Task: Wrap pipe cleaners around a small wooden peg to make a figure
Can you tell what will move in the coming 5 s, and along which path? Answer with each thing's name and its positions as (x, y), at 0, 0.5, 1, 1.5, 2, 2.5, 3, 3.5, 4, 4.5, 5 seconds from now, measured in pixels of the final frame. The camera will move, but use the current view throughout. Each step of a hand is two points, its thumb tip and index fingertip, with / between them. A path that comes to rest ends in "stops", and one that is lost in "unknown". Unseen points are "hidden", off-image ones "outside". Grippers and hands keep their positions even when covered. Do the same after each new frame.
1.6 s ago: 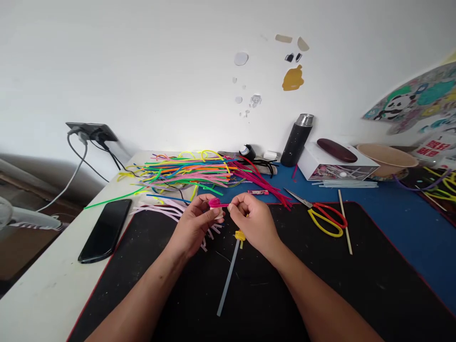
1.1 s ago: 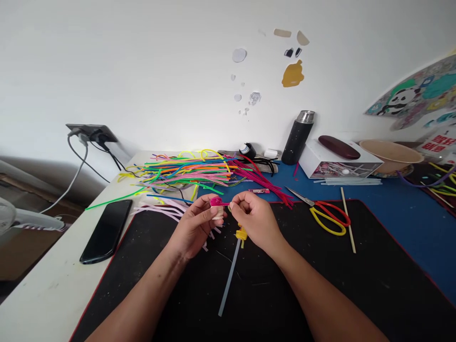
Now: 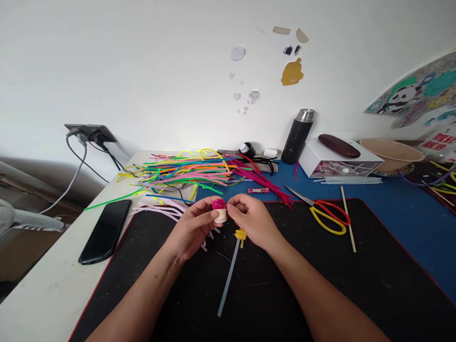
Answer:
right hand: (226, 208)/(227, 209) (226, 205)/(229, 207) (226, 208)/(227, 211) (226, 208)/(227, 211) (223, 211)/(223, 213) (223, 211)/(225, 211) (220, 211)/(232, 210) (219, 214)/(235, 210) (219, 213)/(235, 209) (226, 204)/(235, 206) (220, 208)/(233, 207)

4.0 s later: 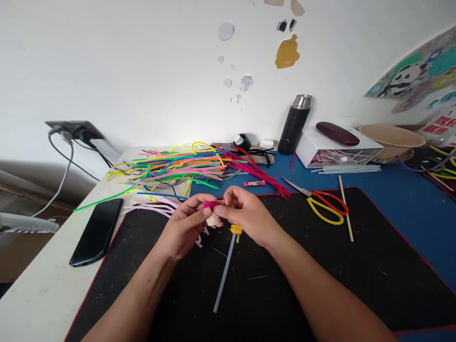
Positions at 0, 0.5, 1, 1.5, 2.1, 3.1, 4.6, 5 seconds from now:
small peg figure wrapped in pink and cream pipe cleaners: (211, 212) (210, 205) (212, 205) (212, 205) (211, 202) (212, 202) (205, 198) (206, 198)
left hand: (213, 208)/(215, 200) (210, 205)/(211, 195) (214, 207)/(216, 197) (219, 211)/(217, 195) (216, 207)/(213, 192) (219, 207)/(216, 191) (209, 201)/(204, 188) (206, 197)/(208, 187)
right hand: (211, 210)/(228, 204) (217, 200)/(228, 200) (212, 204)/(226, 202) (215, 201)/(227, 201) (218, 196)/(229, 198) (217, 199)/(226, 200) (211, 202)/(215, 193) (211, 201)/(214, 200)

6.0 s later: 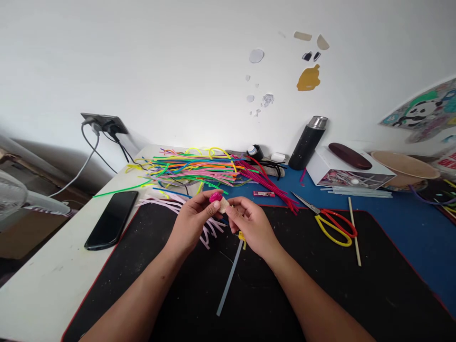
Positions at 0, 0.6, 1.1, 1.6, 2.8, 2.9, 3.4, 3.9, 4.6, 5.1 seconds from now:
left hand: (221, 200)/(223, 193) (213, 194)/(221, 191) (223, 208)/(226, 186) (222, 205)/(225, 185) (225, 206)/(222, 190) (225, 207)/(223, 191) (226, 209)/(225, 191) (229, 210)/(227, 193) (220, 199)/(223, 191) (220, 200)/(222, 194)
right hand: (224, 204)/(225, 208) (222, 207)/(223, 212) (227, 203)/(227, 209) (225, 204)/(225, 210) (233, 204)/(232, 203) (232, 206)/(230, 205) (231, 209)/(225, 207) (231, 208)/(227, 209) (231, 209)/(226, 206) (228, 212)/(223, 207)

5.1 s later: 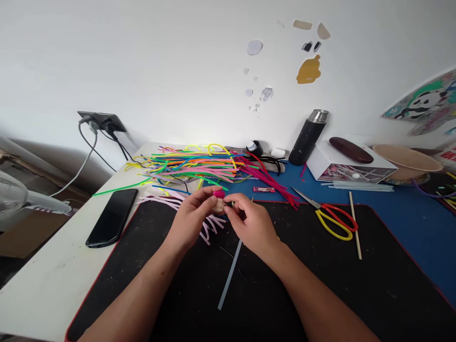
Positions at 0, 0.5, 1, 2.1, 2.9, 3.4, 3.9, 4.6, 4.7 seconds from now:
right hand: (228, 208)/(223, 203) (228, 210)/(224, 206) (229, 207)/(225, 202) (224, 204)/(223, 196) (221, 211)/(223, 202) (221, 208)/(225, 202) (226, 200)/(226, 199) stops

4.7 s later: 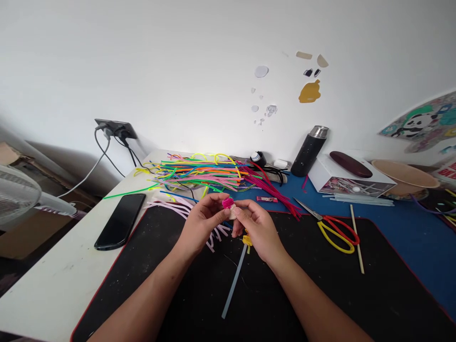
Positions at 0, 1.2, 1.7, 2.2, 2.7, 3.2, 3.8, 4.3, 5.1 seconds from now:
left hand: (231, 209)/(228, 198) (226, 205)/(226, 195) (227, 206)/(226, 195) (226, 207)/(224, 193) (227, 209)/(228, 193) (227, 207)/(224, 194) (231, 209)/(228, 194) (229, 208)/(227, 193) (235, 215)/(232, 190)

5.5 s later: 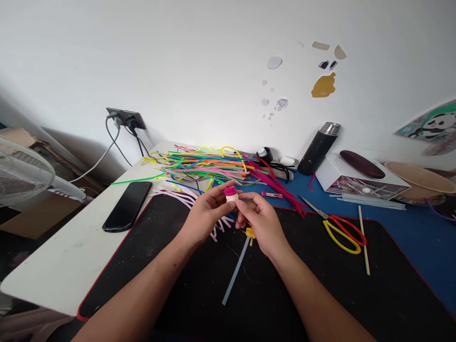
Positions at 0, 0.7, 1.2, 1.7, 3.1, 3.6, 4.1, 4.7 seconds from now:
small peg figure wrapped in pink and cream pipe cleaners: (231, 195) (228, 198) (229, 196) (234, 199) (235, 203) stops
left hand: (238, 202)/(237, 182) (233, 193)/(235, 189) (236, 198)/(236, 182) (239, 201)/(239, 190) (242, 204)/(243, 197) (242, 204)/(243, 197) (240, 202)/(238, 189) (242, 206)/(238, 197)
right hand: (237, 199)/(237, 200) (232, 202)/(235, 204) (242, 198)/(239, 198) (245, 202)/(243, 202) (244, 202)/(241, 205) (243, 203)/(240, 204) (245, 199)/(241, 192) (242, 202)/(235, 196)

